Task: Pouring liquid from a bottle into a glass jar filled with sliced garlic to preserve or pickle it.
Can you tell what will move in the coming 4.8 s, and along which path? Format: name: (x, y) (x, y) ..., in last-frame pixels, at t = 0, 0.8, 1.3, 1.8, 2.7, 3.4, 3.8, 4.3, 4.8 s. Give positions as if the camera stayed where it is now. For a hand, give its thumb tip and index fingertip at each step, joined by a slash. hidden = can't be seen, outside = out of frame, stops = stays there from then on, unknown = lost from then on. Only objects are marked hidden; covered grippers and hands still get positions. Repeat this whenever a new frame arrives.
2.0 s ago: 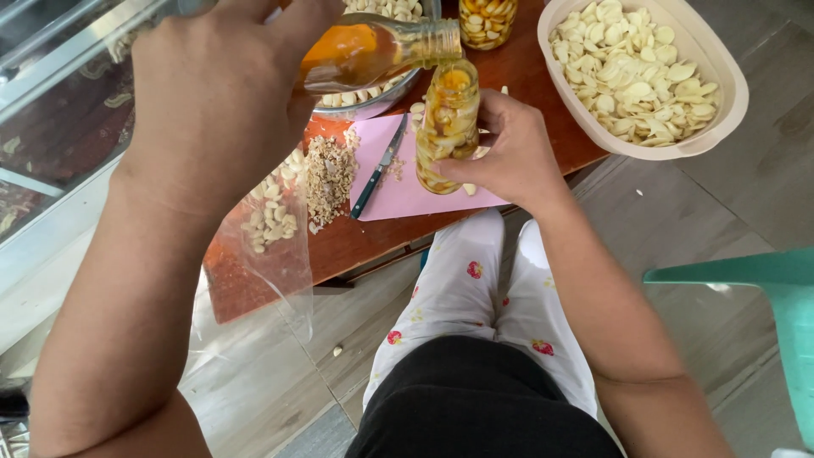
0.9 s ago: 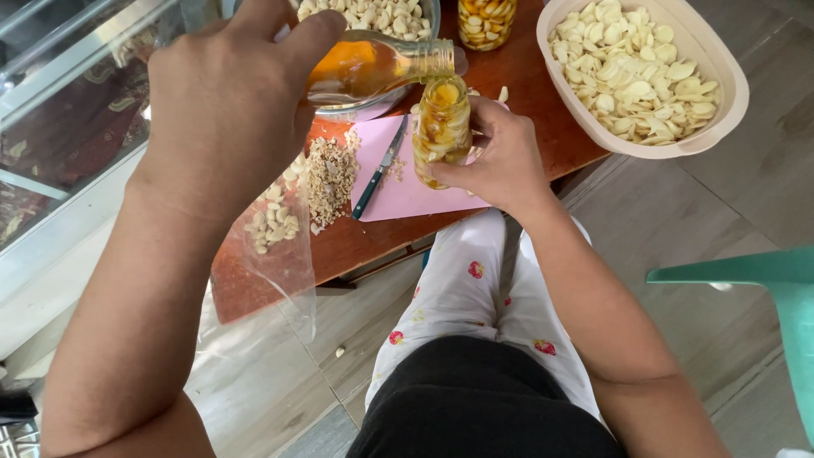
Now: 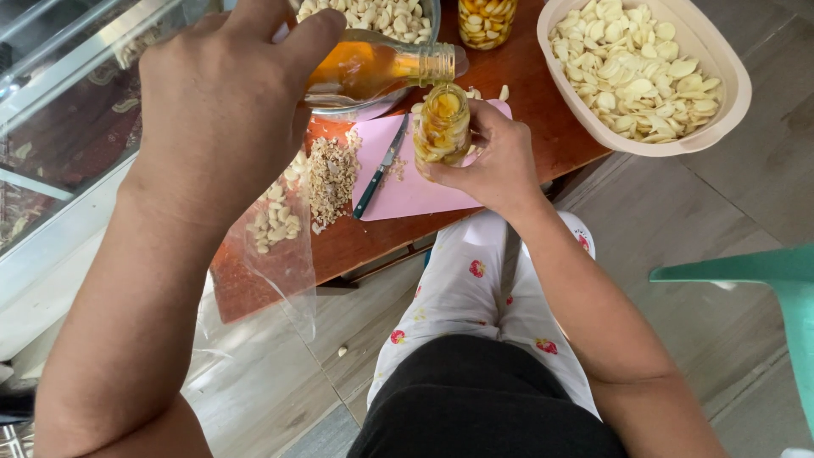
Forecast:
left hand: (278, 90)/(312, 41) (269, 88)/(313, 37) (284, 95)/(318, 37) (275, 88)/(318, 37) (274, 82)/(318, 29) (277, 81)/(317, 29) (281, 81)/(319, 28) (280, 82)/(318, 29) (287, 89)/(327, 29)

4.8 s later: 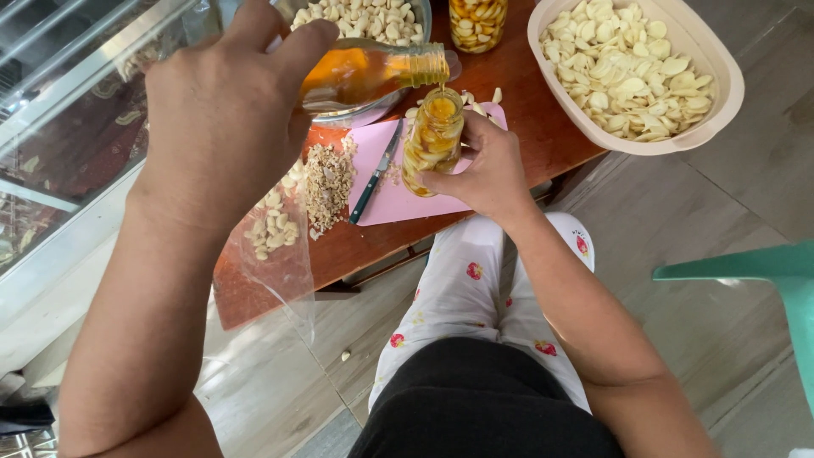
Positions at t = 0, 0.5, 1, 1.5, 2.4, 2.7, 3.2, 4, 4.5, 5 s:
glass bottle of amber liquid: (336, 75) (354, 109) (357, 111) (353, 120) (379, 151) (386, 151) (388, 158) stops
glass jar of sliced garlic: (432, 142) (444, 139) (453, 136) (460, 134) (519, 45) (529, 34) (559, 11) (532, 28) (527, 86) (537, 111)
left hand: (276, 100)/(312, 41) (338, 148)/(346, 74) (341, 150)/(348, 79) (332, 151)/(341, 89) (404, 163)/(367, 133) (413, 163)/(376, 135) (415, 170)/(377, 144) stops
right hand: (418, 176)/(435, 123) (430, 171)/(447, 122) (434, 169)/(454, 113) (445, 168)/(459, 123) (530, 85)/(498, 20) (552, 69)/(504, 0) (593, 39)/outside (515, 60)/outside (509, 107)/(543, 48) (514, 132)/(562, 78)

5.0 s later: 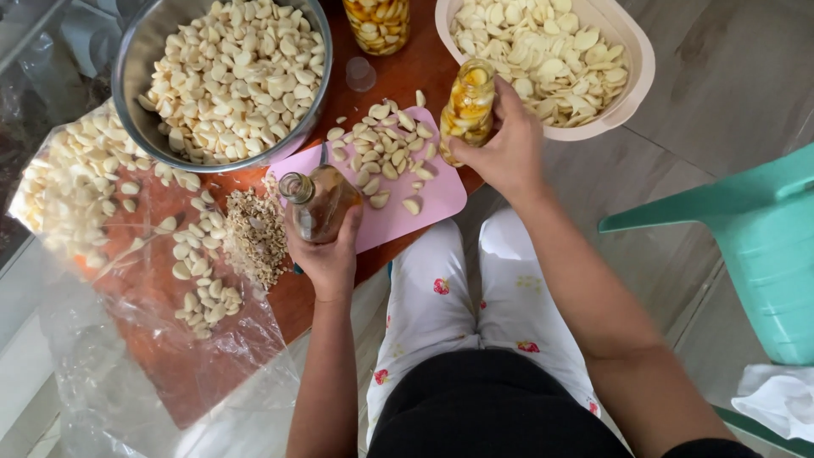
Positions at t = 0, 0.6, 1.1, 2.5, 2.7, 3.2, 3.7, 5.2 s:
glass jar of sliced garlic: (467, 114) (476, 114) (479, 124) (479, 122) (480, 122) (478, 129) (478, 142) (473, 63)
right hand: (448, 140)/(485, 75) (453, 150)/(501, 78) (470, 166)/(507, 86) (459, 159)/(518, 81) (457, 159)/(514, 83) (455, 158)/(514, 91) (457, 161)/(513, 95) (468, 80)/(501, 14)

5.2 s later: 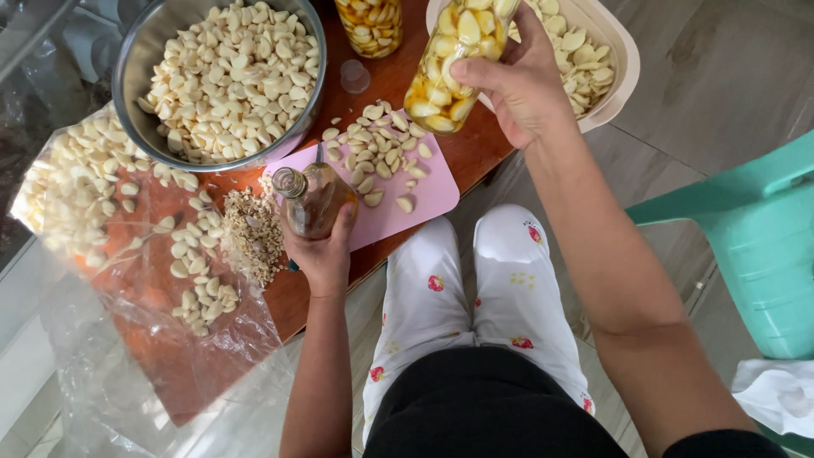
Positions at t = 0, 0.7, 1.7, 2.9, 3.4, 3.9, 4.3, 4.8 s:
glass bottle of amber liquid: (313, 202) (271, 105) (223, 95) (220, 85) (218, 81) (215, 79) (220, 78) (241, 92)
glass jar of sliced garlic: (458, 57) (398, 84) (368, 120) (366, 123) (364, 123) (364, 123) (368, 122) (371, 122)
left hand: (348, 208)/(291, 190) (271, 149)/(223, 64) (191, 105)/(214, 28) (146, 78)/(223, 19) (129, 83)/(219, 16) (120, 82)/(198, 18) (157, 81)/(199, 30) (213, 135)/(220, 32)
right hand: (453, 73)/(485, 10) (387, 140)/(432, 28) (360, 171)/(393, 62) (358, 174)/(390, 70) (357, 173)/(389, 70) (356, 173)/(389, 72) (359, 172)/(392, 73) (359, 172)/(397, 74)

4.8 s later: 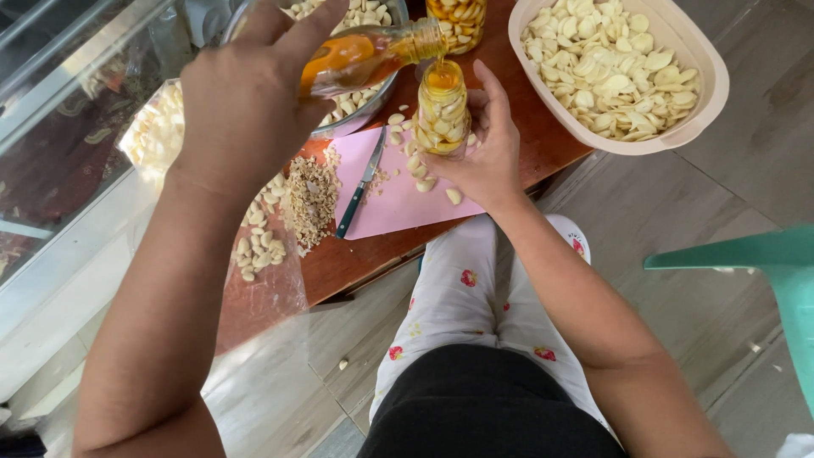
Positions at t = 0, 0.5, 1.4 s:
glass bottle of amber liquid: (337, 64) (359, 96) (366, 114)
left hand: (305, 99)/(333, 8) (361, 144)/(355, 43) (373, 160)/(372, 64)

